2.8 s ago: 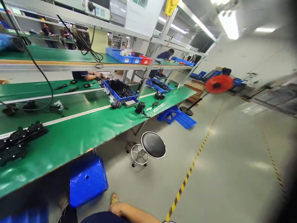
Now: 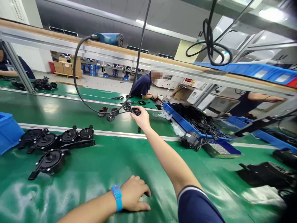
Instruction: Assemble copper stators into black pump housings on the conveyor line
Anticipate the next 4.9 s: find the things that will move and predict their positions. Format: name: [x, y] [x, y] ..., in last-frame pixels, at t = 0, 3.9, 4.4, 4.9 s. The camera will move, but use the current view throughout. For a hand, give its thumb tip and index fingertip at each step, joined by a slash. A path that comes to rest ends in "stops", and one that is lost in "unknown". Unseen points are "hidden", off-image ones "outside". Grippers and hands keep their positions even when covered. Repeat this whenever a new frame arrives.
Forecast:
copper stator with black cap and cable: [110, 117] [127, 193] [125, 187] [125, 194]
copper stator with black cap and cable: [115, 112] [130, 151] stops
left hand: [150, 213]/[148, 196] [102, 177]/[103, 181] unknown
right hand: [130, 114]/[133, 108] [113, 178]/[112, 171] [117, 182]/[111, 173] [117, 183]/[110, 176]

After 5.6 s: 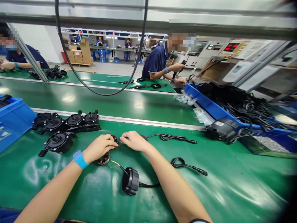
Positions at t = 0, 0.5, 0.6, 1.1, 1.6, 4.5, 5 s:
copper stator with black cap and cable: [130, 181] [130, 181] [130, 181] [131, 177] [138, 156] [138, 161] [138, 161]
left hand: [114, 146]/[118, 147] [112, 147]/[116, 144] [110, 150]/[114, 144] [103, 153]/[108, 147] [109, 152]/[109, 148] unknown
right hand: [120, 138]/[121, 144] [126, 130]/[124, 128] [132, 126]/[131, 124] [159, 168]/[160, 166] [163, 142]/[166, 138] [164, 143]/[166, 140] [164, 143]/[164, 141]

